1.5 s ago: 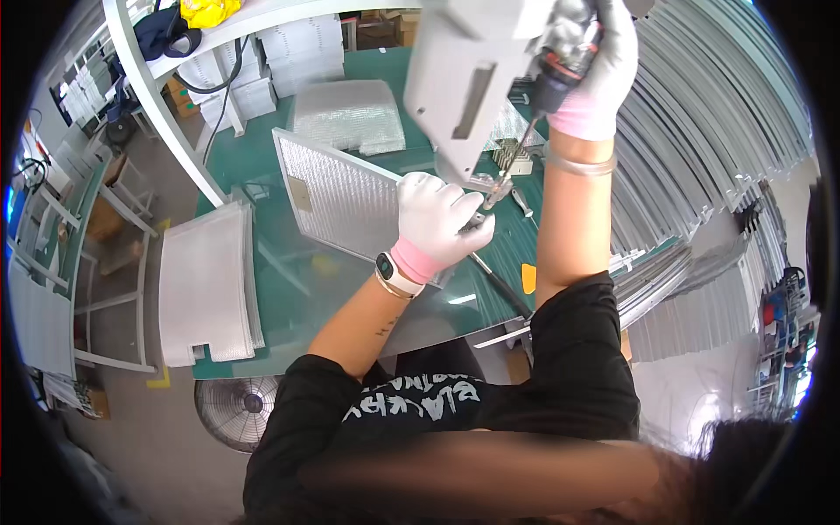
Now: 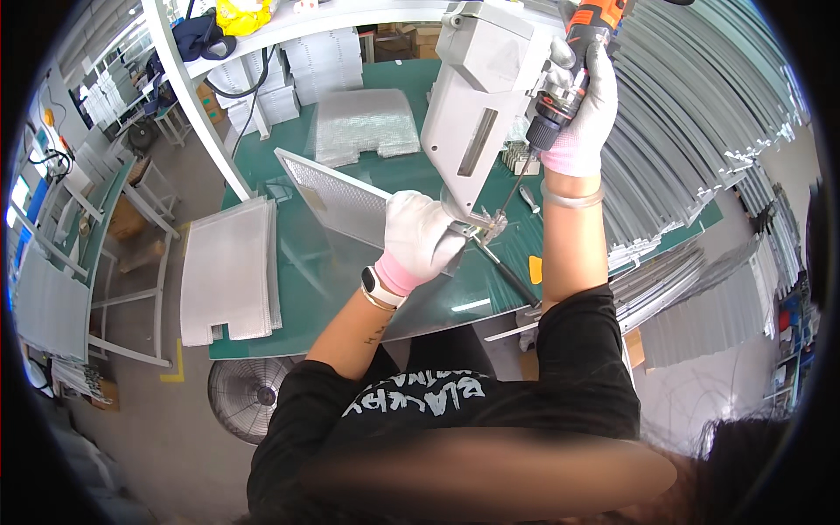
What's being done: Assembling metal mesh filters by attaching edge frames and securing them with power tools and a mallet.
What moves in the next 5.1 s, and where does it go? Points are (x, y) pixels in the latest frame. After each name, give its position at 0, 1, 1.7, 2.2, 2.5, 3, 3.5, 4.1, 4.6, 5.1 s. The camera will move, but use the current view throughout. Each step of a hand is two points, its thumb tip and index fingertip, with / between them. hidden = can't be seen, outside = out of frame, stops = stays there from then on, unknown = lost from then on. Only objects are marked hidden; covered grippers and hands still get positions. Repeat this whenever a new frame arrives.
orange power screwdriver with gray screw feeder: (541, 85) (475, 91) (423, 113) (363, 123) (345, 141) (391, 159) (412, 129) (435, 93) (450, 139) (426, 185)
framed metal mesh filter: (352, 207) (355, 196) (403, 227) (440, 251) (352, 179) (340, 146) (360, 236) (380, 309) (414, 334) (427, 346)
left hand: (467, 235)/(462, 215) (479, 223)/(479, 206) (475, 223)/(468, 213) (477, 219)/(469, 209) (478, 223)/(465, 218) (477, 224)/(474, 211) (460, 219)/(452, 209) (357, 405)/(357, 396) (402, 303)/(390, 299) (414, 332)/(403, 318)
right hand: (604, 53)/(574, 23) (517, 33)/(471, 17) (481, 51)/(389, 28) (414, 62)/(358, 59) (392, 74)/(337, 73) (490, 87)/(381, 66) (495, 78)/(399, 60) (502, 32)/(469, 30) (495, 95)/(456, 56) (454, 155)/(428, 103)

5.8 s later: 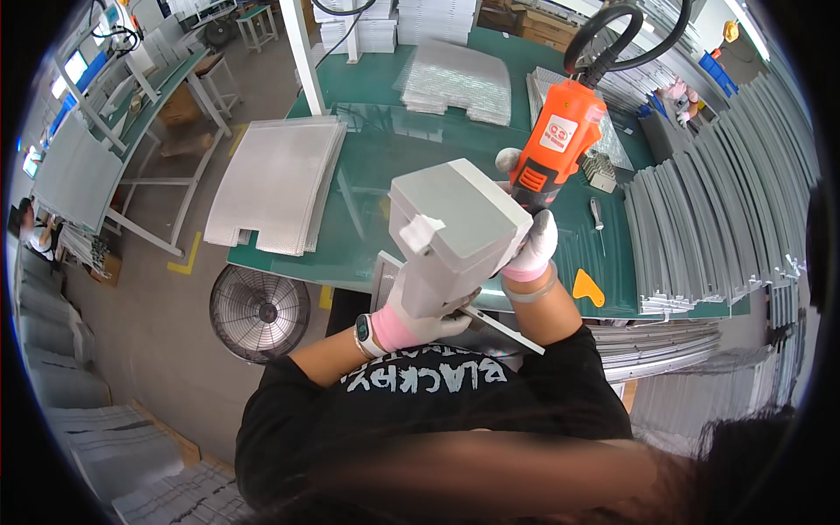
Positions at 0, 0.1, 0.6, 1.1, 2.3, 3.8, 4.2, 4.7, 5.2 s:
orange power screwdriver with gray screw feeder: (505, 203) (509, 204) (607, 90) (637, 40) stops
framed metal mesh filter: (466, 331) (466, 335) (442, 289) (428, 262) (415, 264) (629, 411) (588, 429) (615, 383) (615, 383)
black-handled mallet: (549, 261) (549, 261) (549, 261) (549, 261) (478, 172) (548, 228) stops
fine notched mesh sheet: (276, 184) (276, 184) (276, 184) (276, 184) (276, 184) (284, 177) (281, 177) (302, 184) (412, 173)
left hand: (464, 315)/(470, 294) (460, 321)/(463, 302) (453, 231)/(438, 221) (375, 251)/(371, 226) (349, 327)/(363, 331) (299, 228)/(269, 202) (253, 201)/(240, 186) (310, 252)/(291, 224) (394, 248)/(381, 215)
right hand: (543, 216)/(494, 155) (545, 215)/(491, 157) (677, 71)/(640, 29) (593, 241)/(608, 215) (486, 207)/(487, 175) (603, 464)/(596, 458) (566, 477)/(560, 479) (594, 344)/(612, 336) (469, 220)/(476, 191)

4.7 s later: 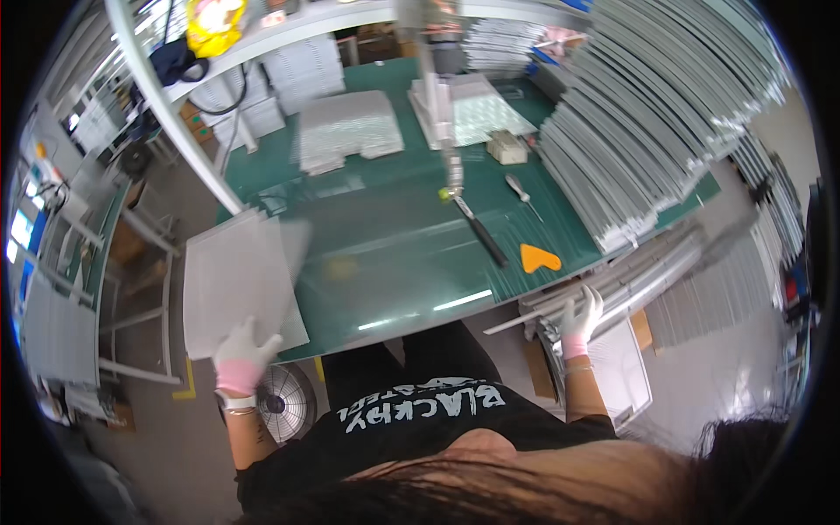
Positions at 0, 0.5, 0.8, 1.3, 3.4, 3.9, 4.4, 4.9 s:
fine notched mesh sheet: (243, 282) (323, 238) (368, 256) (366, 257) hidden hidden hidden hidden
shiny notched mesh sheet: (348, 129) (348, 129) (348, 129) (333, 103) (344, 203) (344, 203) hidden hidden
coarse notched mesh sheet: (472, 109) (472, 109) (472, 109) (472, 109) (450, 112) (356, 201) (377, 238) (385, 247)
left hand: (274, 337)/(249, 319) (332, 307)/(314, 283) (350, 171)/(338, 156) (281, 103)/(279, 96) (353, 297)/(341, 273) (383, 257)/(372, 232) (356, 278)/(315, 249) (367, 291)/(336, 262)
right hand: (572, 302)/(585, 286) (391, 252)/(384, 225) (403, 259)/(398, 232) (398, 259)/(394, 234) (464, 146)/(482, 128) (400, 281)/(420, 215) (444, 269)/(451, 228) (444, 287)/(453, 256)

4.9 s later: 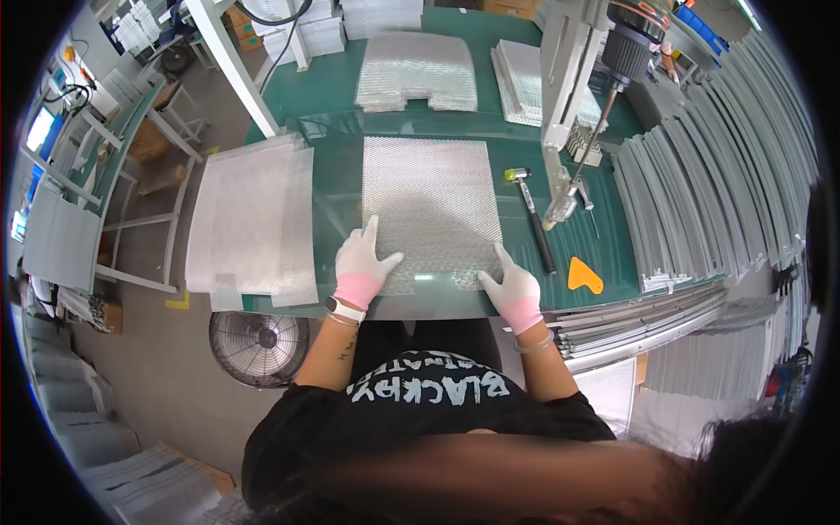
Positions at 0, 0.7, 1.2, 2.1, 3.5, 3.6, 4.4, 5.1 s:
coarse notched mesh sheet: (430, 213) (435, 212) (431, 239) (434, 250) (446, 260) (450, 272) (445, 281) (441, 218)
small olive-gray latch: hidden hidden (565, 201) (442, 334) (473, 338) (487, 349) (475, 345) (441, 271)
aluminum edge frame strip: hidden hidden hidden (574, 326) (574, 326) (574, 326) (574, 326) (536, 349)
left hand: (398, 257)/(373, 217) (399, 257)/(387, 214) (412, 338)/(419, 350) (408, 322)/(420, 325) (466, 305)/(486, 270) (478, 321)/(495, 290) (474, 329)/(485, 300) (468, 345)/(480, 325)
right hand: (483, 276)/(500, 245) (587, 162)/(594, 144) (551, 203)/(554, 195) (448, 331)/(439, 332) (482, 328)/(464, 329) (502, 332)/(483, 328) (486, 317)/(473, 314) (430, 363)/(428, 357)

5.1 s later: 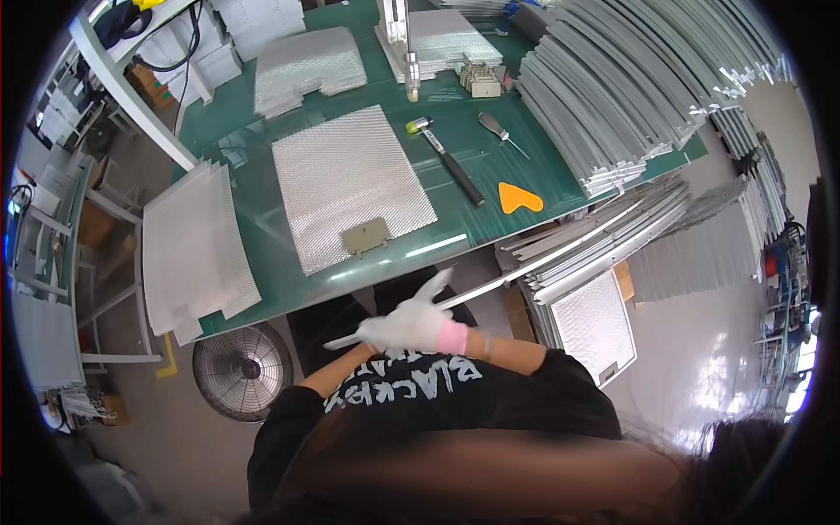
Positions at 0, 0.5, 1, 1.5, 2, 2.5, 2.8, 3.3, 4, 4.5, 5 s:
coarse notched mesh sheet: (350, 186) (350, 186) (350, 186) (349, 184) (349, 185) (350, 209) (346, 200) (330, 161) (340, 172) (347, 172) (352, 140)
small olive-gray latch: (365, 236) (365, 236) (365, 236) (365, 236) (375, 234) (354, 267) (348, 256) (333, 210) (353, 219) (363, 220) (375, 221)
aluminum edge frame strip: (492, 285) (411, 316) (487, 339) (463, 321) (460, 318) (455, 323) (453, 323) (447, 323) (479, 315) (485, 321) (475, 331)
left hand: (425, 306)/(431, 283) (225, 325)/(244, 325) (342, 327)/(352, 333) (315, 206)/(281, 196) (362, 229)/(345, 214) (393, 266)/(407, 265) (403, 236)/(417, 236) (387, 186)/(397, 183) (407, 196)/(422, 198) (289, 234)/(291, 217) (298, 237)/(277, 213)
right hand: (389, 332)/(386, 327) (615, 226)/(599, 222) (476, 104)/(467, 113) (406, 176)/(419, 168) (413, 198)/(423, 187) (439, 253)/(449, 218) (438, 239)/(440, 207) (421, 242)/(419, 211) (418, 191)/(415, 172) (422, 196)/(424, 195) (444, 199)/(441, 192)

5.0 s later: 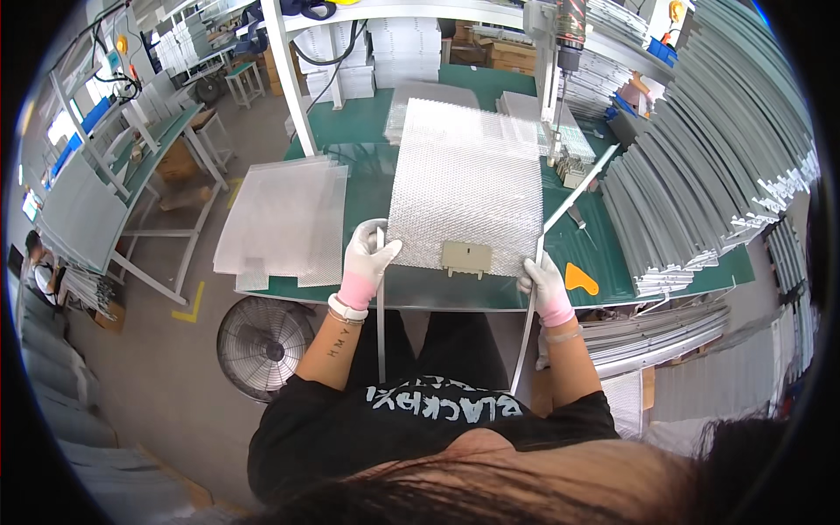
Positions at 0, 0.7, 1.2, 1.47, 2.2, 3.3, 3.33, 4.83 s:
coarse notched mesh sheet: (469, 186) (397, 163) (475, 57) (495, 69) (474, 152) (460, 207) (460, 209) (462, 336)
small olive-gray latch: (466, 257) (413, 278) (459, 174) (467, 180) (456, 241) (452, 265) (452, 264) hidden
aluminum edge frame strip: (517, 374) (494, 356) (522, 283) (516, 280) (520, 276) (515, 263) stops
left hand: (399, 246)/(386, 220) (310, 284)/(302, 256) (364, 157)/(358, 145) (386, 162)/(382, 155) (379, 213)/(382, 179) (372, 200)/(377, 173) (371, 193)/(376, 169) (475, 284)/(479, 278)
right hand: (525, 259)/(524, 254) (496, 267)/(496, 238) (550, 171)/(554, 175) (547, 185)/(552, 169) (547, 214)/(548, 190) (553, 209)/(553, 187) (555, 202)/(554, 182) (580, 331)/(573, 326)

